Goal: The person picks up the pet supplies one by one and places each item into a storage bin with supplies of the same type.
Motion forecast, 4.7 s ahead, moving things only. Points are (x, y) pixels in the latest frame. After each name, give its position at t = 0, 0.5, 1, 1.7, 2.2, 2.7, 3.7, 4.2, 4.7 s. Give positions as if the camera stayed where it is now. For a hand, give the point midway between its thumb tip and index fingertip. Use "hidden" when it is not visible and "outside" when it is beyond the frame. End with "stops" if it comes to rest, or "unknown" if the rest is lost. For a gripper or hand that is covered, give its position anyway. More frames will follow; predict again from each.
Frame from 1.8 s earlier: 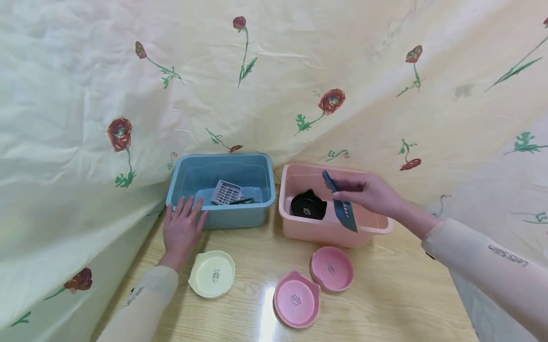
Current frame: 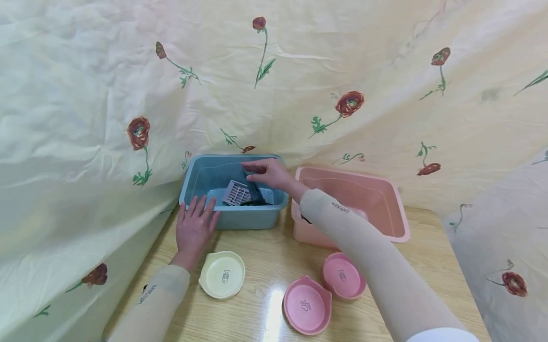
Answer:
dark blue litter scoop: (254, 188) (251, 201) stops
right hand: (253, 170) (276, 169) (340, 196) (394, 225) (401, 233) (409, 240) (397, 266) (382, 269) (381, 271)

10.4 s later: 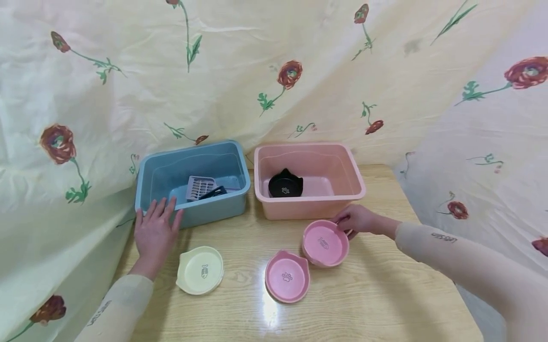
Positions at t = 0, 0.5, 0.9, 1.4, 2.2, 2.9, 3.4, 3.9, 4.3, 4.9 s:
pink pet bowl with fish print: (325, 243) (340, 229) (343, 190) (330, 167) (321, 176) (318, 189) stops
right hand: (343, 227) (355, 210) (356, 170) (341, 146) (331, 158) (325, 172) (325, 157) (321, 168) (318, 166) (311, 207)

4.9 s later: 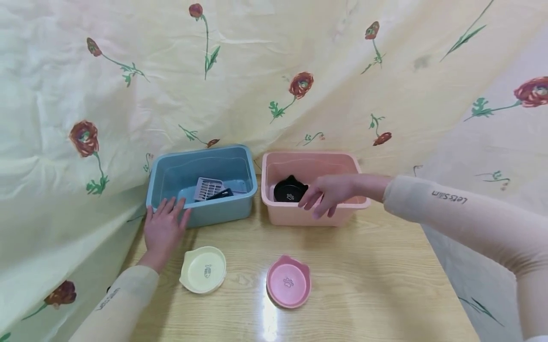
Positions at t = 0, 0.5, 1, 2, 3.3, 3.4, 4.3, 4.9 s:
pink pet bowl with paw print: (289, 282) (289, 282) (289, 282) (289, 282) (290, 281) (290, 280) (294, 242) (305, 198)
right hand: (316, 212) (309, 239) (297, 246) (290, 261) (291, 261) (290, 261) (297, 218) (310, 175)

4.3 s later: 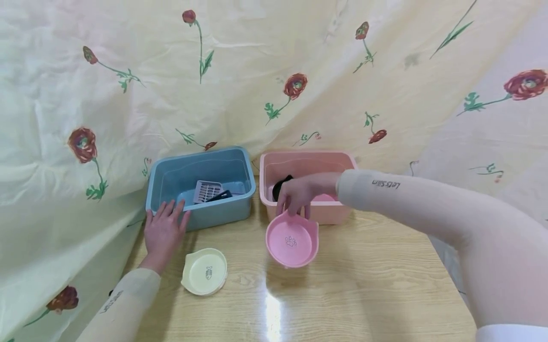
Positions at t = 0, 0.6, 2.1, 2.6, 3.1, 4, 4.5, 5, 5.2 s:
pink pet bowl with paw print: (292, 240) (301, 197) (321, 191) stops
left hand: (194, 207) (195, 208) (194, 207) (194, 207) (194, 207) (194, 206) (206, 216) (213, 248) (208, 255)
right hand: (294, 217) (306, 174) (326, 171) (324, 166) (324, 162) (341, 180) (356, 198) (354, 204) (352, 204)

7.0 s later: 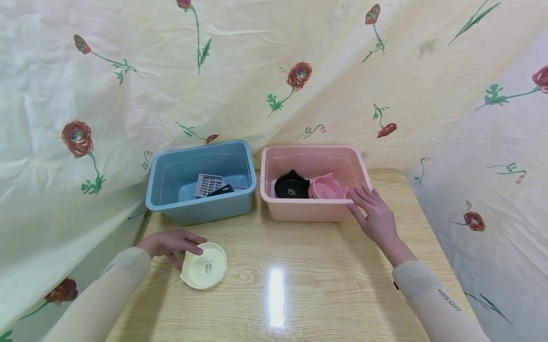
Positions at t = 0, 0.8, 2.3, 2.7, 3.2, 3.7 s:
left hand: (212, 248) (225, 251) (223, 251) (222, 252) stops

